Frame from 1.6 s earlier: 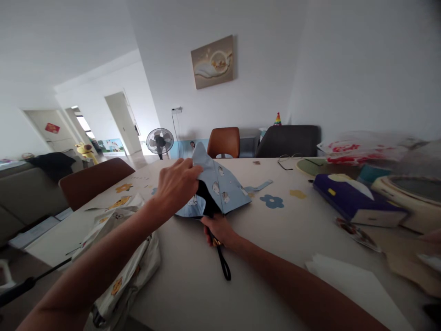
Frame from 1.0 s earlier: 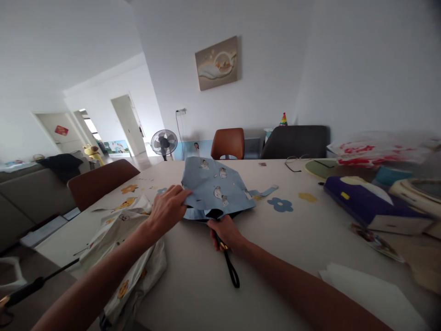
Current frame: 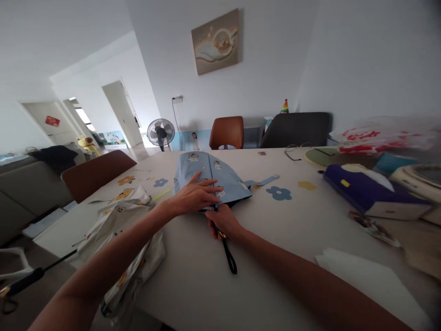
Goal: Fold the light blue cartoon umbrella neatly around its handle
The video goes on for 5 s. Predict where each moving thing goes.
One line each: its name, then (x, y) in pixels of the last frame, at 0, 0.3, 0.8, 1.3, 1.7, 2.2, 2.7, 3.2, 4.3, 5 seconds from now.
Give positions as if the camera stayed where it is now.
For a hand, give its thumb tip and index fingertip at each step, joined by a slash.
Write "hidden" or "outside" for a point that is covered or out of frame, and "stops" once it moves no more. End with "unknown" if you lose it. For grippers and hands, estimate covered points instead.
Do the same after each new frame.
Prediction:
light blue cartoon umbrella: (212, 184) (211, 183) (209, 180) (215, 180) (214, 181) (217, 181) (220, 180) (216, 180) (229, 178) (226, 180)
left hand: (213, 203)/(219, 205) (214, 206)/(220, 208) (216, 196)/(221, 193) (199, 164)/(183, 155) (179, 162)/(181, 167) (183, 172)/(177, 166) unknown
right hand: (208, 216)/(210, 220) (206, 216)/(209, 220) (205, 210)/(209, 222) (207, 211)/(212, 226) (207, 210)/(212, 227) (209, 209)/(212, 224) (208, 216)/(210, 227) (204, 215)/(207, 224) (212, 207)/(215, 216) (211, 211)/(212, 217)

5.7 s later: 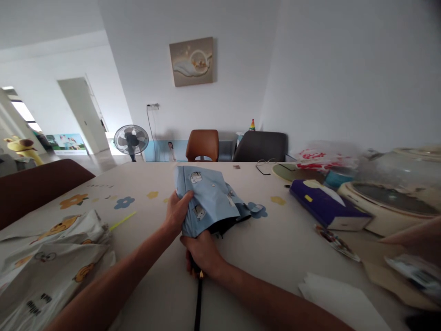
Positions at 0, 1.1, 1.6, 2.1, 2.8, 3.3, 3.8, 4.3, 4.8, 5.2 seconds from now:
left hand: (193, 192)/(192, 194) (204, 201)/(213, 195) (181, 201)/(197, 189) (167, 221)/(173, 208) (231, 182)/(217, 178) (203, 150)/(198, 154) (190, 162)/(193, 162) (167, 173)/(173, 166) (177, 213)/(183, 197) (163, 200)/(159, 203)
right hand: (183, 242)/(185, 244) (183, 241)/(186, 250) (182, 240)/(186, 251) (184, 238)/(187, 250) (183, 241)/(188, 253) (183, 241)/(186, 251) stops

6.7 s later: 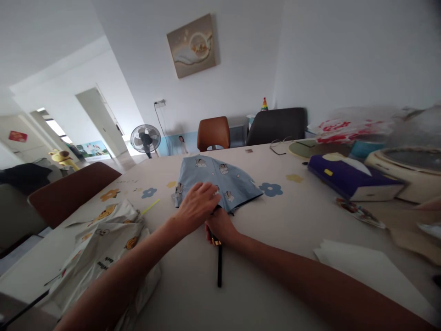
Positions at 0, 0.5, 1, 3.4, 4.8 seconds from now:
light blue cartoon umbrella: (215, 183) (216, 184) (212, 185) (198, 183) (203, 185)
left hand: (215, 202)/(218, 201) (199, 195)/(207, 190) (200, 207)/(210, 201) (207, 205)/(206, 197) (168, 159)/(169, 159)

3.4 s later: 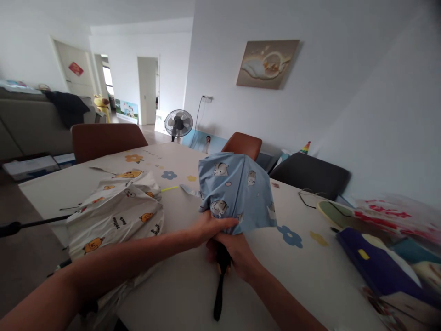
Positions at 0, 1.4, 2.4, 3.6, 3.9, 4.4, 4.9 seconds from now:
light blue cartoon umbrella: (234, 196) (237, 200) (244, 205) (245, 203) (245, 204) (235, 202) (234, 202)
left hand: (236, 222)/(232, 212) (215, 159)/(214, 158) (243, 199)/(234, 189) unknown
right hand: (212, 234)/(211, 244) (218, 235)/(217, 248) (215, 232)/(216, 243) (216, 233)/(220, 245) (217, 233)/(220, 246) (216, 237)/(218, 251) (216, 236)/(218, 250)

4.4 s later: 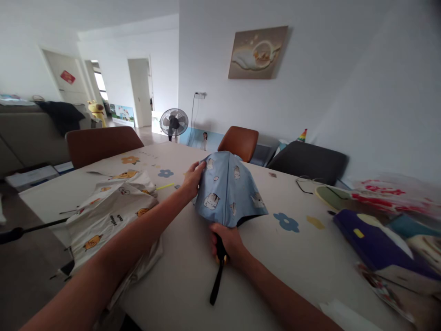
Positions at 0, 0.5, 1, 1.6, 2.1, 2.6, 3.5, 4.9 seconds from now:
left hand: (206, 162)/(206, 163) (198, 162)/(198, 161) (239, 191)/(216, 169) (225, 172)/(213, 162) (225, 172)/(208, 156) (233, 189)/(237, 177) (248, 177)/(241, 173) (261, 161)/(262, 162)

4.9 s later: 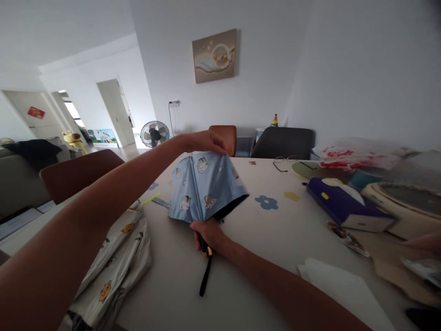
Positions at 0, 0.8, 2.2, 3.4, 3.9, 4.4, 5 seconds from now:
left hand: (221, 154)/(224, 155) (223, 185)/(230, 194) (170, 190)/(174, 190) (168, 169)/(166, 168) unknown

